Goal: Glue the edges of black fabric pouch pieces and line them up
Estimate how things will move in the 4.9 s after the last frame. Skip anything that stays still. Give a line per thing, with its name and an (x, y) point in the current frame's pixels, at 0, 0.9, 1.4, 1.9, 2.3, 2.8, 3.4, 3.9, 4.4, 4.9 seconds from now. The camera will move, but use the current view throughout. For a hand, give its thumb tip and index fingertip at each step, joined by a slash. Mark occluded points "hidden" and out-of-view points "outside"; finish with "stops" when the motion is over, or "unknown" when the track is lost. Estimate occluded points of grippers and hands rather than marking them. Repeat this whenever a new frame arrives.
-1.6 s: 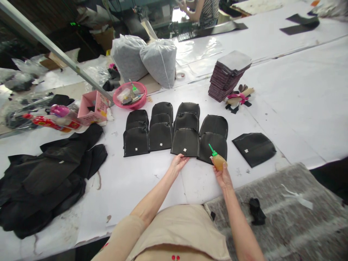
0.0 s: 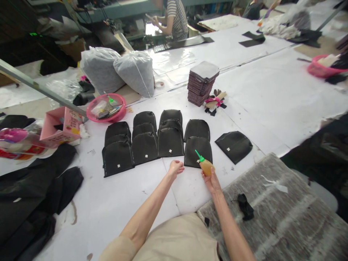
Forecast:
glue bottle with green nozzle: (206, 166) (225, 157) (222, 164) (219, 167) (214, 167) (192, 177) (154, 203) (145, 199) (147, 205) (145, 199)
black fabric pouch piece: (197, 151) (200, 147) (200, 139) (200, 137) stops
black fabric pouch piece: (70, 184) (70, 184) (70, 184) (70, 184) (70, 184) (70, 184) (70, 180) (90, 234) (114, 217) (114, 215)
left hand: (184, 164)/(181, 161) (192, 157)/(189, 155) (193, 147)/(189, 144) (195, 146)/(191, 144) (197, 164)/(194, 162) (145, 194)/(143, 198) (66, 194)/(74, 189) (74, 228)/(73, 226) (127, 224)/(119, 211) (125, 226)/(128, 224)
right hand: (211, 167)/(207, 165) (231, 158)/(223, 154) (227, 165)/(221, 160) (223, 168)/(218, 164) (219, 168)/(213, 164) (194, 178)/(191, 172) (155, 204)/(156, 198) (144, 200)/(148, 193) (148, 204)/(151, 200) (146, 198)/(148, 195)

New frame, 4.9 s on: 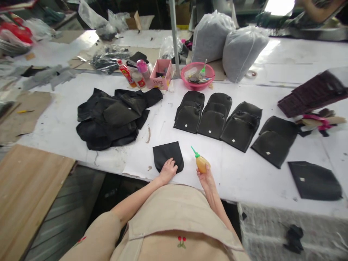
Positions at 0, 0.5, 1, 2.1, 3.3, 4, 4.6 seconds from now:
glue bottle with green nozzle: (201, 163) (204, 165) (203, 166) (208, 162) (213, 159) (202, 151) (201, 150)
black fabric pouch piece: (168, 157) (168, 160) (169, 156) (176, 156) (179, 159) stops
left hand: (173, 169)/(175, 170) (162, 141)/(162, 143) (170, 150)/(170, 150) (179, 142)/(179, 143) (180, 142)/(180, 144) (189, 171)/(185, 150) (189, 171)/(185, 150)
right hand: (205, 163)/(202, 162) (208, 165)/(205, 163) (207, 166)/(205, 165) (212, 162)/(210, 161) (213, 159)/(217, 160) (199, 152)/(205, 147) (198, 151)/(201, 146)

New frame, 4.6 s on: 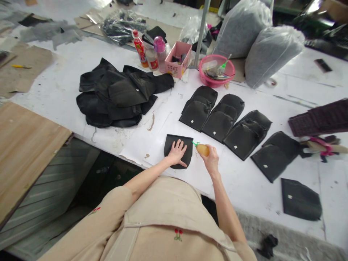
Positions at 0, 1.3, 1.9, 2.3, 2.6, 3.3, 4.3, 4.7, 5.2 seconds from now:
glue bottle with green nozzle: (203, 149) (203, 152) (202, 153) (202, 160) (202, 164) (201, 173) (202, 178) (202, 178) (209, 179)
right hand: (200, 150)/(204, 145) (200, 152)/(204, 147) (199, 153)/(204, 148) (199, 161)/(204, 155) (199, 164)/(204, 159) (198, 175)/(204, 169) (199, 180)/(205, 173) (199, 181)/(205, 174) (207, 181)/(213, 176)

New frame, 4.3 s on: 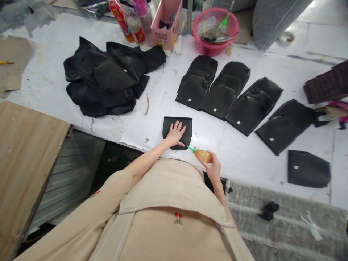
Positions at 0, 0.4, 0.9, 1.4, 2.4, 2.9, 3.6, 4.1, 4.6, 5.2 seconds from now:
glue bottle with green nozzle: (203, 156) (203, 156) (210, 156) (205, 159) (208, 156) (206, 158) (204, 158) (205, 156) (205, 157) (202, 158)
right hand: (200, 158)/(206, 152) (201, 160)/(206, 153) (208, 159)/(214, 153) (203, 160)/(209, 155) (205, 158)/(213, 153) (202, 160)/(210, 154) (201, 161)/(208, 154) (202, 158)/(209, 153) (201, 159)/(208, 154) (199, 161)/(206, 155)

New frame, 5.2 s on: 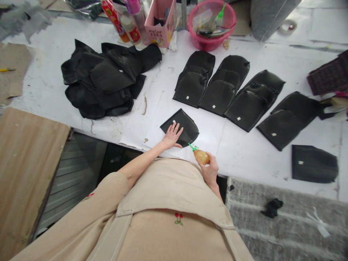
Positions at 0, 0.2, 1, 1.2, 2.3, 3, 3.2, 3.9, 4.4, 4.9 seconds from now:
glue bottle with green nozzle: (201, 157) (199, 158) (197, 156) (202, 156) (207, 156) (207, 157) (206, 156) (200, 158) (193, 158) (185, 155)
black fabric pouch piece: hidden hidden (180, 128) (180, 127) (186, 129) stops
right hand: (198, 159)/(205, 153) (196, 160)/(202, 153) (194, 158)/(200, 151) (199, 159)/(206, 153) (203, 158)/(212, 153) (204, 158)/(212, 153) (202, 158)/(211, 153) (196, 160)/(204, 155) (190, 159)/(197, 154) (182, 158)/(189, 151)

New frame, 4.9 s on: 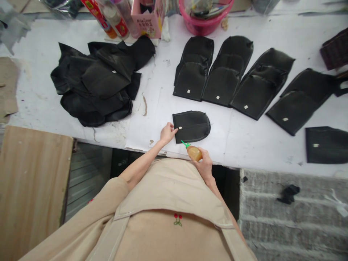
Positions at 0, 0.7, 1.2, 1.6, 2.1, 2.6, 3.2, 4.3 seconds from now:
glue bottle with green nozzle: (194, 153) (199, 153) (237, 166) (261, 180) (269, 192) (268, 192) (268, 187) (210, 143)
black fabric pouch piece: (191, 127) (192, 129) (193, 133) (230, 133) (307, 116) (287, 121) stops
left hand: (176, 130)/(174, 128) (176, 131)/(174, 132) (183, 134)/(185, 128) (225, 138)/(228, 127) (301, 122)/(310, 112) (276, 133)/(277, 126) (270, 144)/(265, 140) (122, 86)/(117, 77)
right hand: (191, 156)/(197, 148) (201, 153)/(199, 149) (243, 170)/(239, 164) (270, 189)/(262, 180) (278, 201)/(267, 192) (277, 198)/(266, 190) (277, 193)/(266, 185) (214, 144)/(212, 141)

